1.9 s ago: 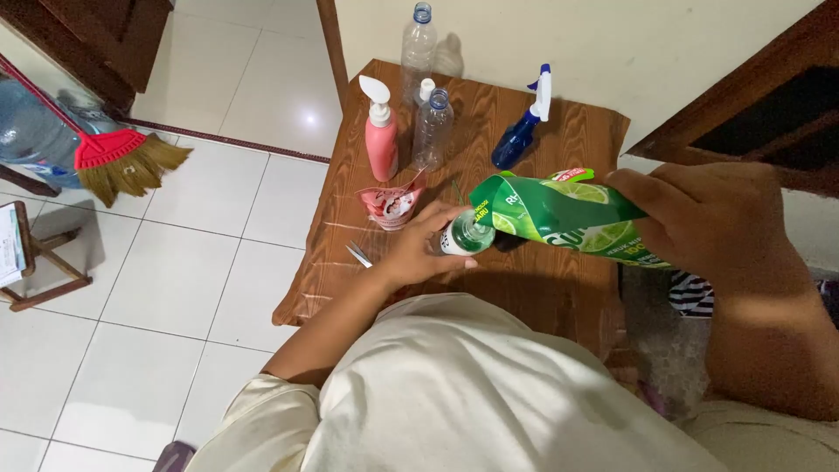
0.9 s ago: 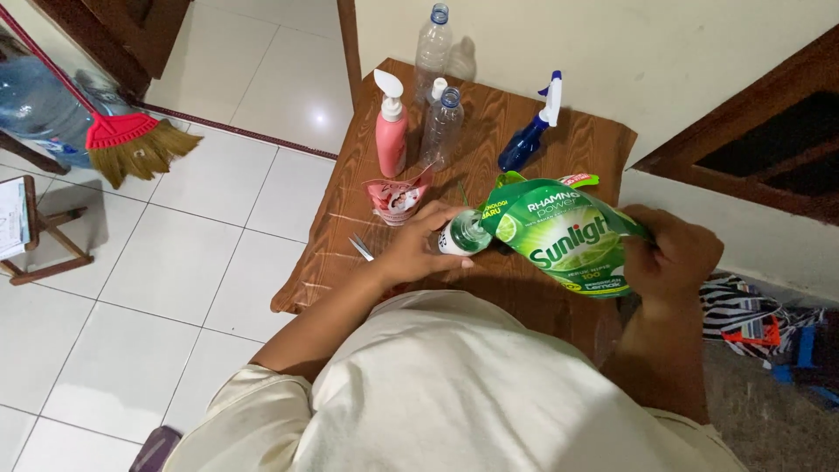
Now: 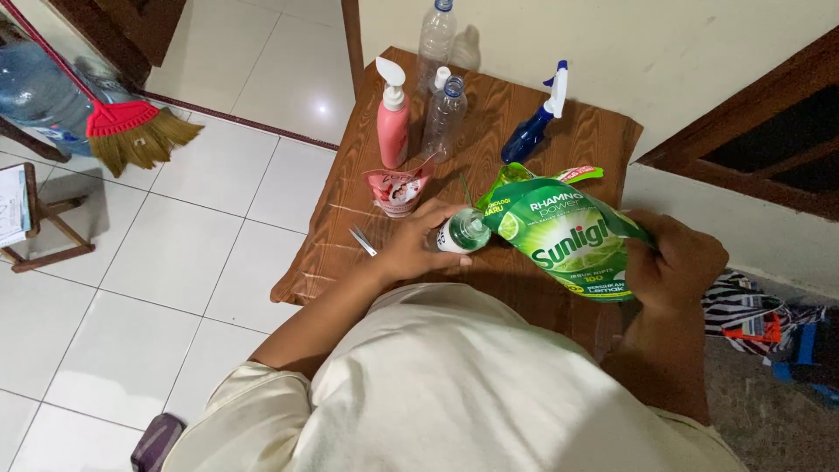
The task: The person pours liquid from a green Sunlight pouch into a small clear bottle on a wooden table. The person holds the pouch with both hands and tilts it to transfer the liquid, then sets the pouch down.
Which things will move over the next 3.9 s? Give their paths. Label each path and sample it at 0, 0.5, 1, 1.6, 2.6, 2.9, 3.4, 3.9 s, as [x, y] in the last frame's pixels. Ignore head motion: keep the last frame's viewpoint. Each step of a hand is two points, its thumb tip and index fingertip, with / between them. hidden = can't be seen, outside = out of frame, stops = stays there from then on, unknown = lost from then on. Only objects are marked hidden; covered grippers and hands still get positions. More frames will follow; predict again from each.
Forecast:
green Sunlight refill pouch: [569, 236] [564, 237] [572, 230] [584, 222] [596, 220] stops
small clear bottle with white label: [463, 232] [461, 235] [467, 234] [477, 233] [483, 231] stops
left hand: [467, 263]/[469, 209] [468, 266]/[469, 212] [472, 266]/[476, 213] [482, 264]/[484, 208] [488, 262]/[491, 207] stops
right hand: [636, 231]/[631, 211] [646, 232]/[618, 207] [657, 223]/[618, 196] [664, 197]/[627, 184] [689, 207]/[644, 184] [690, 202]/[651, 186] [677, 199]/[640, 183] [680, 217]/[639, 180]

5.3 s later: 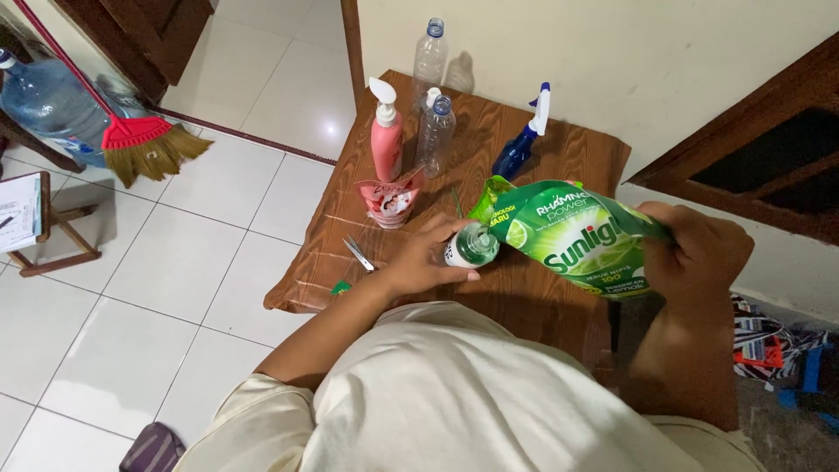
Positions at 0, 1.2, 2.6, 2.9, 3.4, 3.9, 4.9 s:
right hand: [657, 224]/[638, 212] [664, 235]/[636, 208] [663, 232]/[626, 212] [657, 219]/[620, 203] [659, 230]/[621, 195] [661, 217]/[622, 201] [660, 234]/[631, 202]

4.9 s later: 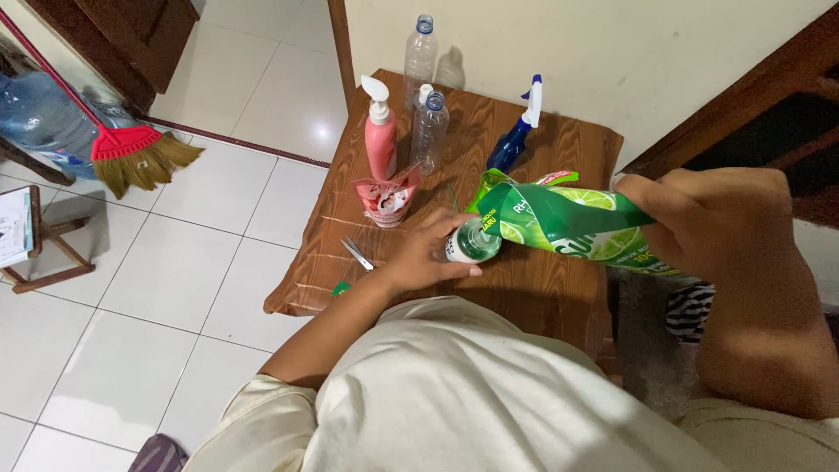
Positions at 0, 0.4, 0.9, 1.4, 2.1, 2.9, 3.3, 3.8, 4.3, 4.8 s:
green Sunlight refill pouch: [573, 224] [572, 223] [561, 221] [556, 221] [531, 239] [500, 246] [498, 235] [493, 224] [489, 227] [497, 234]
small clear bottle with white label: [472, 243] [471, 242] [465, 240] [461, 239] [439, 239] [424, 238] [421, 236] [409, 228] [405, 224] [409, 231]
left hand: [476, 272]/[479, 218] [476, 273]/[478, 217] [471, 270]/[471, 217] [468, 269]/[467, 214] [447, 269]/[445, 217] [431, 265]/[428, 219] [427, 262]/[422, 217] [414, 253]/[411, 207] [406, 247]/[404, 201] [410, 251]/[406, 210]
right hand: [659, 219]/[628, 189] [663, 221]/[630, 187] [652, 212]/[614, 186] [633, 194]/[606, 181] [588, 230]/[582, 208] [546, 223]/[539, 227] [541, 212]/[541, 220] [537, 210]/[539, 216] [532, 212]/[539, 233] [540, 224]/[551, 255]

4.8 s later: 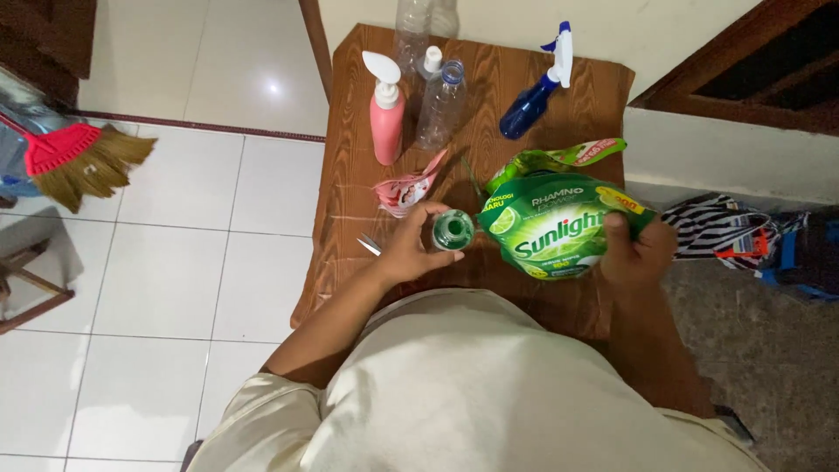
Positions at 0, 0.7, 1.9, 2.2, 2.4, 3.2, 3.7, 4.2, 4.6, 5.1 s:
green Sunlight refill pouch: [556, 226] [534, 242] [556, 269] [561, 266] [571, 269] [585, 261] [558, 242] [559, 254] [554, 259] [551, 257]
left hand: [459, 256]/[446, 210] [463, 256]/[456, 220] [587, 255]/[569, 253] [604, 246]/[583, 240] [617, 240]/[593, 235] [623, 235]/[603, 229] [574, 272]/[561, 255] [551, 306]/[547, 270] [544, 293]/[541, 276] [546, 287]/[546, 263]
right hand: [611, 213]/[620, 241] [570, 232]/[567, 245] [562, 281]/[559, 245] [575, 263]/[582, 283] [592, 265]/[583, 285] [624, 247]/[616, 268] [578, 244]/[583, 263] [584, 246]/[574, 239] [576, 248]/[574, 230] [552, 225]/[555, 201]

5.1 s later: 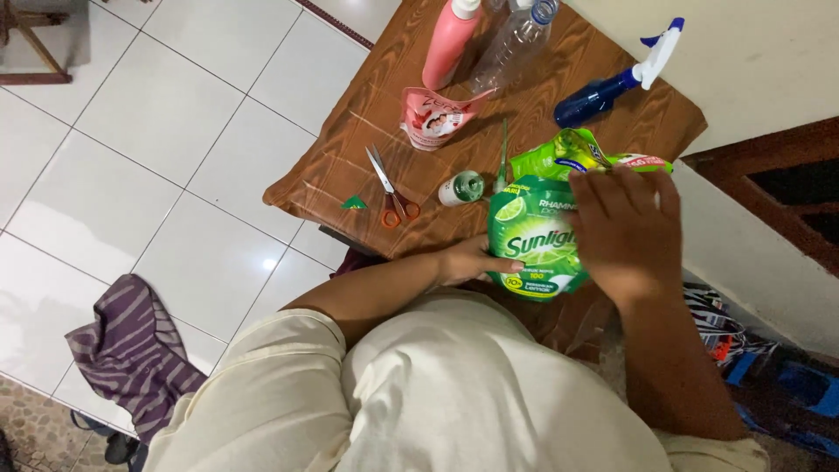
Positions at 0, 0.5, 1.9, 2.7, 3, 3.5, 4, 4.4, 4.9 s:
green Sunlight refill pouch: [540, 239] [521, 244] [514, 241] [515, 235] [516, 233] [518, 242] [518, 245] stops
left hand: [519, 268]/[530, 250] [503, 268]/[510, 259] [521, 238]/[518, 242] [525, 230]/[526, 239] [514, 226]/[517, 240] [508, 236]/[514, 241] [511, 235]/[517, 239] [492, 270]/[518, 244] [509, 234]/[516, 241]
right hand: [559, 202]/[574, 178] [500, 219]/[526, 175] [509, 192]/[524, 176] [512, 184]/[524, 172] [512, 174]/[523, 168] [510, 183]/[521, 171] [510, 185]/[517, 174] [503, 181]/[510, 185] [504, 179]/[511, 190]

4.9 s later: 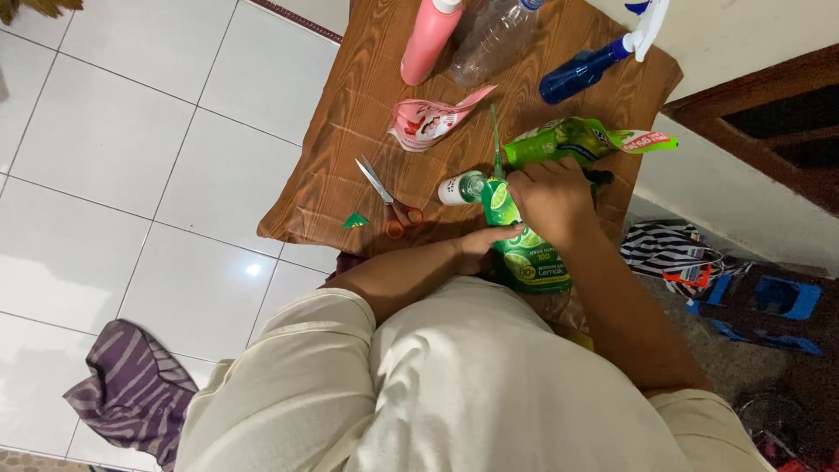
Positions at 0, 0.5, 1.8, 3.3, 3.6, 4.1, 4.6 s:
green Sunlight refill pouch: [527, 239] [527, 238] [529, 225] [524, 224] [526, 224] [501, 233] [503, 232]
left hand: [512, 219]/[518, 224] [527, 225]/[537, 227] [525, 237]/[532, 227] [524, 236]/[524, 233] [526, 246]/[528, 224] [463, 265]/[459, 228] [531, 230]/[530, 209]
right hand: [510, 176]/[519, 186] [512, 182]/[516, 188] [524, 175]/[533, 160] [519, 190]/[530, 173] [531, 192]/[547, 180] [541, 221]/[544, 217] [525, 226]/[538, 210]

